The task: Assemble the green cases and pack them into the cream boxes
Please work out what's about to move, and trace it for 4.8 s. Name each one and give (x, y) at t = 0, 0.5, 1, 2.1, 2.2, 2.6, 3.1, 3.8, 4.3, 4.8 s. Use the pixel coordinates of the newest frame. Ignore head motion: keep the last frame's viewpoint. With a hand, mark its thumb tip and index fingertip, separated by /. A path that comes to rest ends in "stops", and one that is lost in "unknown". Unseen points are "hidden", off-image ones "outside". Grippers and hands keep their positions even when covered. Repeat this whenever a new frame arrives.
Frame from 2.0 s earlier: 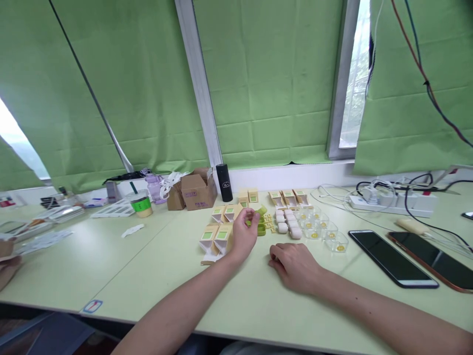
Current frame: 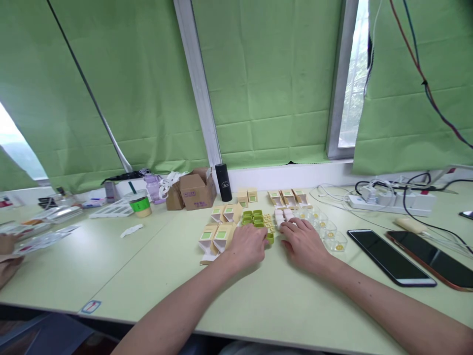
cream box with green label: (252, 196) (252, 196) (252, 196) (252, 196) (252, 196) (252, 196) (252, 196) (260, 195) (265, 186) (285, 231)
left hand: (269, 241)/(265, 245) (265, 246)/(261, 252) (261, 246)/(257, 251) (258, 244)/(255, 244) (257, 245)/(254, 244) (248, 212)/(248, 211) (251, 197)/(248, 188) (256, 201)/(255, 190) (260, 190)/(259, 181) (276, 237)/(277, 225)
right hand: (285, 239)/(280, 234) (285, 239)/(281, 233) (294, 228)/(287, 223) (286, 245)/(284, 248) (286, 247)/(284, 249) (285, 248)/(283, 249) (286, 248)/(284, 249) (286, 247)/(283, 246) (288, 242)/(285, 242) (303, 226)/(299, 228)

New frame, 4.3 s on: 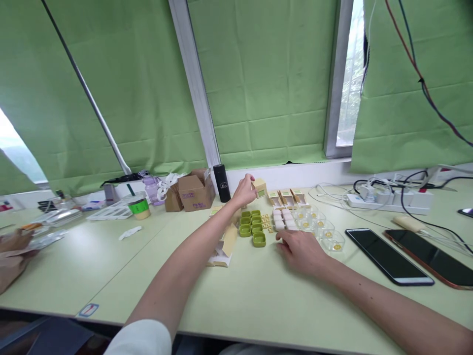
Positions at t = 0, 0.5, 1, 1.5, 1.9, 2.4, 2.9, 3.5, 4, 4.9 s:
cream box with green label: (259, 187) (277, 232) (276, 243) (275, 243) (276, 242) (277, 245) (273, 232) (266, 230) stops
left hand: (256, 191)/(254, 182) (269, 238)/(270, 227) (265, 247)/(270, 226) (264, 245)/(268, 228) (268, 246)/(268, 224) (277, 254)/(271, 235) (275, 244)/(267, 224) (267, 239)/(271, 231) (267, 240)/(274, 232) (270, 243)/(272, 230)
right hand: (283, 243)/(280, 243) (298, 227)/(294, 229) (294, 236)/(285, 229) (293, 237)/(282, 228) (293, 228)/(285, 221) (291, 227)/(284, 220) (291, 226)/(285, 218) (282, 239)/(279, 224) stops

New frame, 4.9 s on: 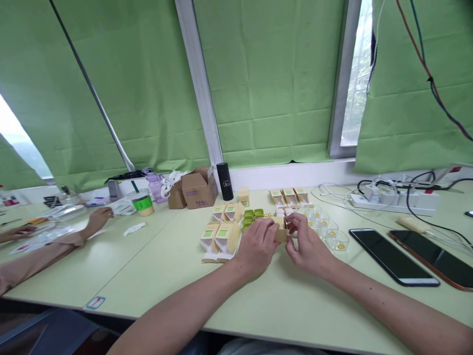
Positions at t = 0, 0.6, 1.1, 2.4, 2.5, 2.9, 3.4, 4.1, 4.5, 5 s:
cream box with green label: (278, 229) (278, 230) (275, 227) (270, 227) (270, 227) (272, 230) (275, 231) (273, 228) (271, 230) (261, 217)
green case with clear cover: hidden hidden hidden (275, 228) (275, 228) (278, 229) (282, 230) (289, 231) (285, 251) (295, 255)
left hand: (278, 240)/(280, 227) (275, 241)/(277, 223) (269, 238)/(274, 226) (269, 238)/(271, 214) (268, 238)/(271, 214) (273, 240)/(278, 217) (276, 241)/(282, 219) (269, 235)/(277, 217) (271, 237)/(282, 222) (257, 225)/(262, 205)
right hand: (288, 239)/(286, 221) (292, 227)/(293, 214) (303, 213)/(303, 206) (288, 237)/(277, 229) (288, 237)/(277, 229) (285, 232)/(281, 228) (286, 227)/(287, 233) (291, 219)/(294, 225) (279, 236)/(286, 241) (292, 244)/(295, 249)

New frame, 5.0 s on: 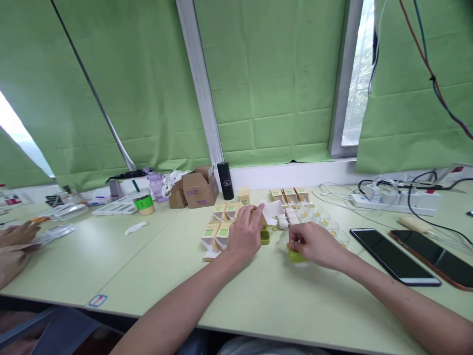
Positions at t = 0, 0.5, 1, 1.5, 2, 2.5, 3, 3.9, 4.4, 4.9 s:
cream box with green label: (262, 216) (258, 212) (257, 212) (264, 217) (269, 218) (275, 216) (280, 212) stops
green case with clear cover: (296, 253) (292, 249) (286, 247) stops
left hand: (258, 224)/(263, 204) (260, 221)/(254, 200) (257, 214)/(251, 204) (258, 216)/(260, 208) (261, 215)/(262, 206) (262, 214)/(264, 209) (276, 226)/(271, 211) (275, 227)/(269, 211) (273, 230)/(266, 211) (265, 221)/(268, 215)
right hand: (293, 243)/(296, 248) (285, 235)/(287, 239) (284, 233)/(280, 237) (286, 230)/(280, 228) (281, 225)/(277, 219) (281, 222)/(279, 216) (285, 214)/(285, 211) (282, 221)/(284, 212) (283, 217)/(284, 213) (285, 215)/(285, 214)

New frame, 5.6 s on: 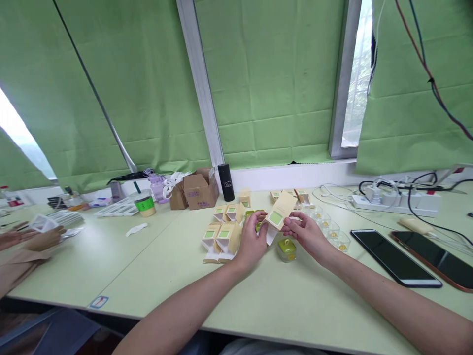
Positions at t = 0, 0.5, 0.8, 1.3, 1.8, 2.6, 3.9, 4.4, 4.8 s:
cream box with green label: (279, 213) (280, 212) (277, 211) (278, 214) (279, 216) (290, 226) (261, 189) (265, 196) (268, 198)
left hand: (269, 222)/(268, 215) (273, 226)/(267, 215) (271, 222)/(267, 217) (269, 220)/(268, 220) (267, 219)/(267, 218) (271, 235)/(282, 230) (260, 189)/(259, 194) (266, 191)/(260, 191) (268, 196)/(263, 195)
right hand: (284, 218)/(285, 216) (283, 217)/(287, 215) (283, 221)/(288, 212) (282, 221)/(289, 210) (284, 220)/(284, 212) (293, 222)/(291, 213) (289, 218)/(287, 215) (292, 217)/(290, 215) (293, 216)/(292, 214)

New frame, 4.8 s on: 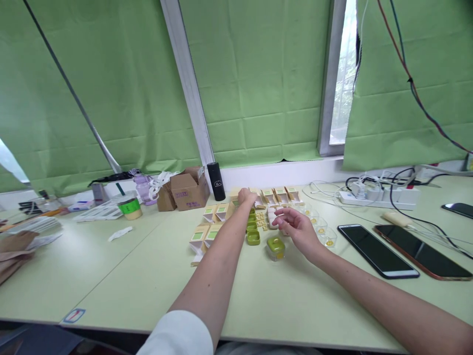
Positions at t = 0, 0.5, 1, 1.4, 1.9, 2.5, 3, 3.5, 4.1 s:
green case with clear cover: (275, 248) (275, 248) (275, 248) (274, 247) (264, 226) stops
left hand: (256, 196)/(251, 195) (259, 197)/(254, 196) (267, 216)/(270, 212) (279, 260)/(276, 243) (264, 228)/(262, 220) (257, 227)/(261, 218) (257, 229)/(260, 219) (255, 226)/(258, 219) (255, 225)/(256, 223)
right hand: (275, 218)/(276, 215) (278, 217)/(278, 213) (281, 215)/(282, 215) (278, 218)/(278, 216) (270, 227)/(268, 220) (274, 225)/(272, 222) (273, 227)/(270, 221) (269, 231)/(272, 217) (265, 238)/(272, 218)

